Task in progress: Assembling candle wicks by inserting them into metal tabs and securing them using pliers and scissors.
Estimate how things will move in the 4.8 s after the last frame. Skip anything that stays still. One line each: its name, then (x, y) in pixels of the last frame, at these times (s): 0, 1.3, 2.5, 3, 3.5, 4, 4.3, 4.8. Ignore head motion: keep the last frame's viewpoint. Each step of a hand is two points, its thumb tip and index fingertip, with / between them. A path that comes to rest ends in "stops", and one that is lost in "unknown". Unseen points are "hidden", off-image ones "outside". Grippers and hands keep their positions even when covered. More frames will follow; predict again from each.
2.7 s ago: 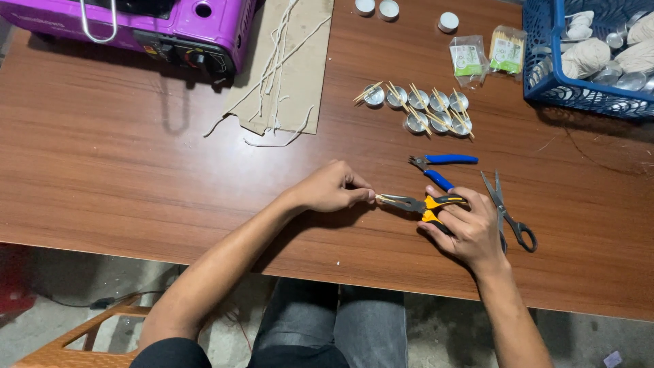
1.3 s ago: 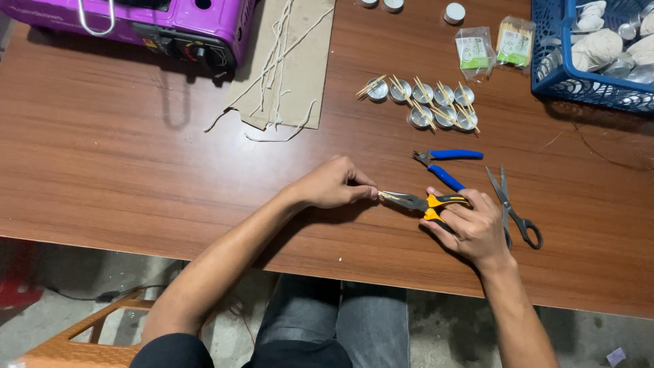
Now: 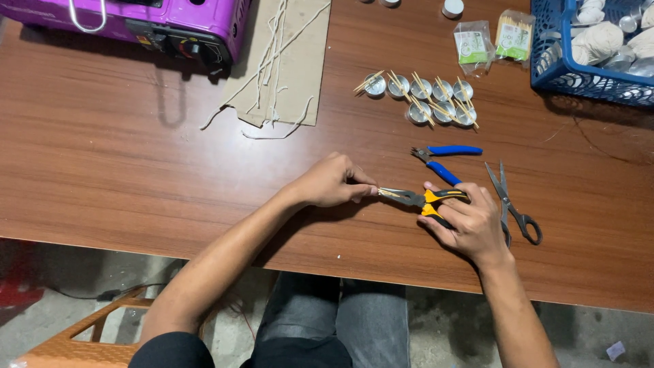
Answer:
yellow and black needle-nose pliers: (424, 200) (424, 181) (407, 196) (407, 199) (404, 200) (406, 198) (405, 204) (406, 207)
toothpick wick holder with wick: (384, 192) (386, 152) (391, 163) (389, 167) (384, 165) (386, 167) (387, 172) (390, 176)
left hand: (370, 191)/(383, 188) (374, 160)/(380, 149) (379, 170)/(390, 163) (376, 171)/(388, 167) (373, 169)/(383, 165) (371, 170)/(383, 168) (374, 175)/(385, 171) (378, 180)/(389, 177)
right hand: (420, 213)/(443, 218) (427, 195)/(413, 213) (392, 225)/(392, 213) (398, 231)/(397, 222) (406, 233)/(384, 209) (400, 221)/(392, 216) (387, 219)/(384, 221) (387, 225)/(393, 223)

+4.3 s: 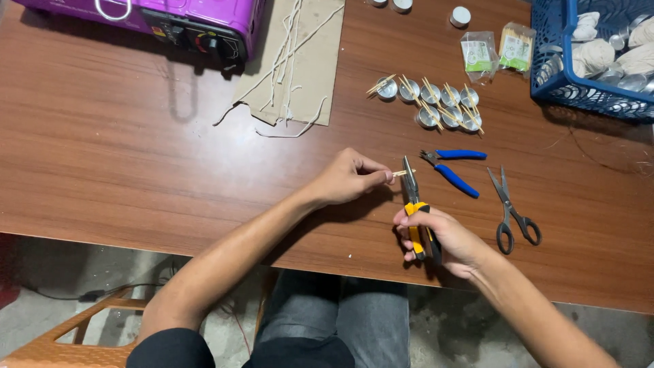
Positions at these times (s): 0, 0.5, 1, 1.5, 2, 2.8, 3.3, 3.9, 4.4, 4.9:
yellow and black needle-nose pliers: (416, 205) (416, 209) (417, 210) (444, 209) (460, 196) (419, 187) (418, 187) (447, 179) (442, 186) (436, 189)
toothpick wick holder with wick: (399, 174) (400, 178) (401, 178) (394, 167) (392, 179) (389, 177) (389, 177) (386, 174) (385, 179) (387, 180)
left hand: (386, 177)/(396, 173) (389, 182)/(399, 179) (389, 179)/(399, 178) (379, 170)/(389, 171) (378, 180)/(389, 182) (379, 178)/(387, 177) (379, 177)/(388, 175) (375, 175)/(383, 175) stops
right hand: (399, 220)/(394, 222) (397, 226)/(402, 224) (405, 231)/(392, 229) (444, 242)/(415, 224) (433, 197)/(437, 185) (395, 182)/(400, 176) (397, 178)/(399, 178) (430, 176)/(449, 187) (435, 191)/(452, 196) (432, 195)/(448, 201)

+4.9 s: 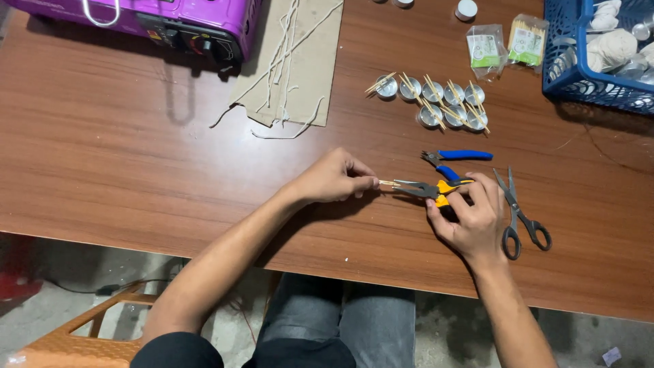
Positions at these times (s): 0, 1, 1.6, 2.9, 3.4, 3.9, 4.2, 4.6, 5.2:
yellow and black needle-nose pliers: (438, 192) (437, 199) (438, 202) (440, 188) (416, 188) (411, 188) (411, 202) stops
toothpick wick holder with wick: (385, 183) (387, 189) (388, 192) (393, 152) (394, 153) (393, 155) (396, 166) (392, 170) (389, 167)
left hand: (372, 182)/(380, 182) (373, 186)/(383, 187) (374, 188)/(384, 190) (381, 162)/(392, 154) (380, 161)/(389, 154) (380, 162)/(390, 153) (384, 171)/(395, 164) (384, 174)/(391, 182) (384, 173)/(386, 187)
right hand: (434, 198)/(451, 205) (428, 201)/(455, 179) (426, 200)/(447, 194) (422, 209)/(425, 210) (397, 200)/(405, 218) (410, 205)/(428, 193) (400, 232)/(397, 216) (399, 234)/(397, 221) (404, 238)/(384, 213)

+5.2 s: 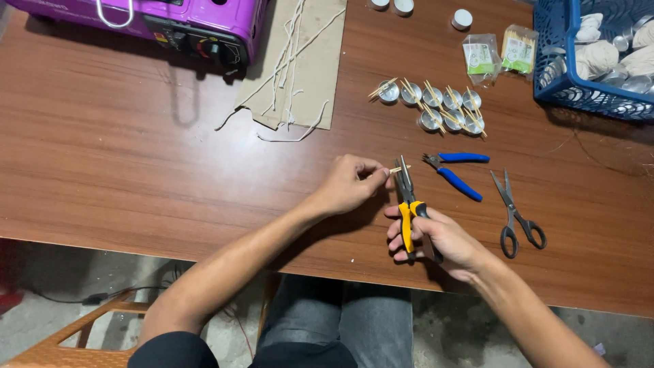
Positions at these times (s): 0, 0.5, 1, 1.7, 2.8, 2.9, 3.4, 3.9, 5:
yellow and black needle-nose pliers: (411, 204) (413, 205) (414, 205) (445, 206) (441, 190) stops
toothpick wick holder with wick: (394, 170) (396, 172) (394, 172) (390, 172) (383, 150) stops
left hand: (390, 175)/(392, 189) (389, 176)/(390, 189) (386, 176)/(389, 189) (380, 173)/(382, 186) (371, 150)/(353, 167) (372, 151)/(353, 168) (374, 153)/(356, 170) (377, 156)/(363, 173) (375, 151)/(366, 170)
right hand: (410, 238)/(388, 214) (412, 238)/(390, 219) (406, 233)/(398, 221) (436, 221)/(445, 190) outside/(650, 111) outside outside/(647, 87) (629, 72)/(652, 88) outside

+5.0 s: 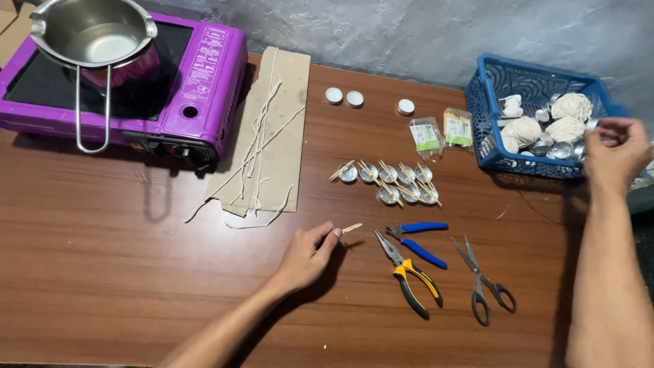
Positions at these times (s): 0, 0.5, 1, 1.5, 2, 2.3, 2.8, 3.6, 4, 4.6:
toothpick wick holder with wick: (348, 229) (331, 207) (336, 210) (349, 232) (352, 236) (381, 200) (370, 187) stops
empty aluminium tealight cup: (595, 127) (374, 198) (369, 190) stops
left hand: (338, 232)/(332, 250) (319, 215)/(323, 231) (323, 216)/(324, 233) (337, 233)/(329, 249) (341, 233)/(335, 250) (331, 218)/(332, 223) (333, 222)/(336, 226) stops
right hand: (593, 130)/(604, 120) (381, 212)/(373, 209) (371, 202)/(367, 201) (359, 232)/(355, 228) (358, 239)/(356, 234) (389, 206)/(389, 202) (381, 201)/(383, 197) (378, 199)/(381, 196) (378, 200)/(380, 195) (379, 188)/(368, 185)

